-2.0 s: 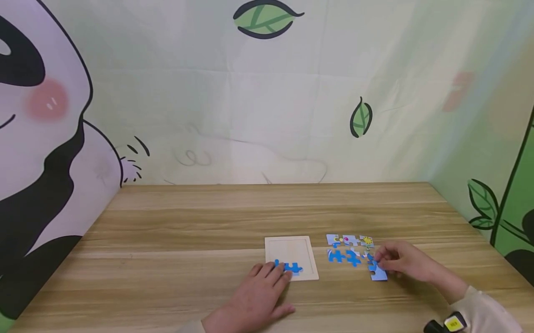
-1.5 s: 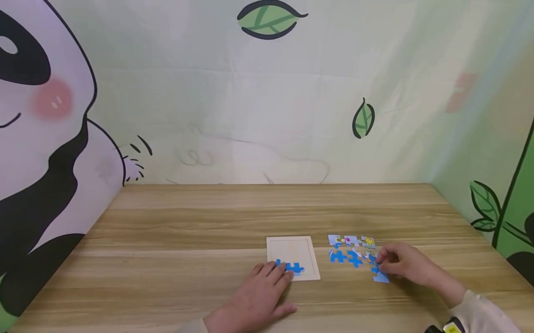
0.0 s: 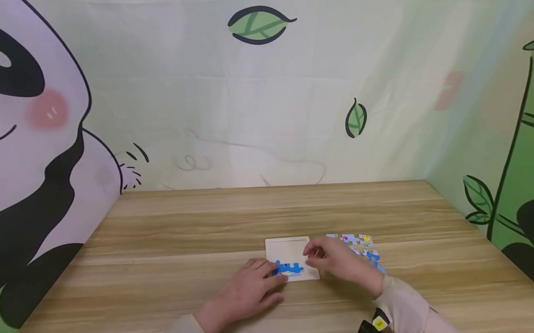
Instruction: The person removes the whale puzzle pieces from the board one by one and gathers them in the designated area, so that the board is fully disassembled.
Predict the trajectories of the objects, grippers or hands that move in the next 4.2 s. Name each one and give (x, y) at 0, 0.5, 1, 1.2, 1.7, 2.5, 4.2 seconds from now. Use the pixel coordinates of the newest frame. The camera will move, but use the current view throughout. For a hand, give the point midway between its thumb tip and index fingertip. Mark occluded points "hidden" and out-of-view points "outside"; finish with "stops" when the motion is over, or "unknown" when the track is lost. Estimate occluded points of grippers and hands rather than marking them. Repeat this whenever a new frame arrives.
blue whale-belly edge puzzle piece: (293, 269) (291, 270) (291, 269) (291, 269) (292, 267) (309, 255) (352, 271)
right hand: (300, 252) (293, 257) (292, 257) (292, 256) (292, 253) (308, 241) (345, 256)

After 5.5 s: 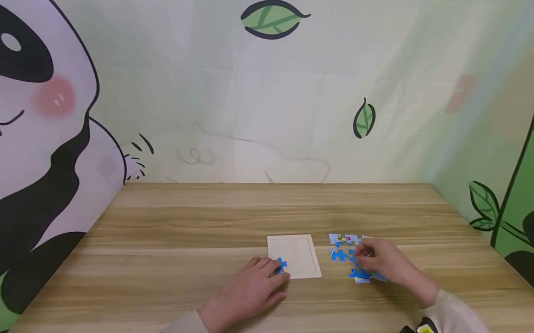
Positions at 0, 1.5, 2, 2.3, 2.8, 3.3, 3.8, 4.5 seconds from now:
blue patterned corner puzzle piece: (281, 265) (281, 265) (281, 265) (281, 265) (279, 266) (280, 265) (285, 263) (310, 254)
left hand: (283, 276) (270, 261) stops
right hand: (343, 252) (300, 244) (288, 248) (282, 251) (277, 254) (278, 251) (281, 246) (304, 239)

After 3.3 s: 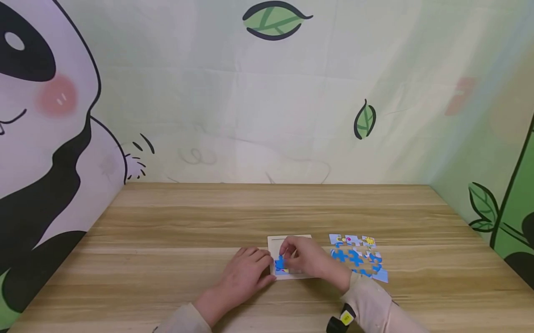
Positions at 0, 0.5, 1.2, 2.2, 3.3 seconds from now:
blue patterned corner puzzle piece: (280, 265) (285, 263) (311, 254) (332, 268) (336, 274)
right hand: (279, 252) (282, 246) (305, 239) (322, 251) (325, 259)

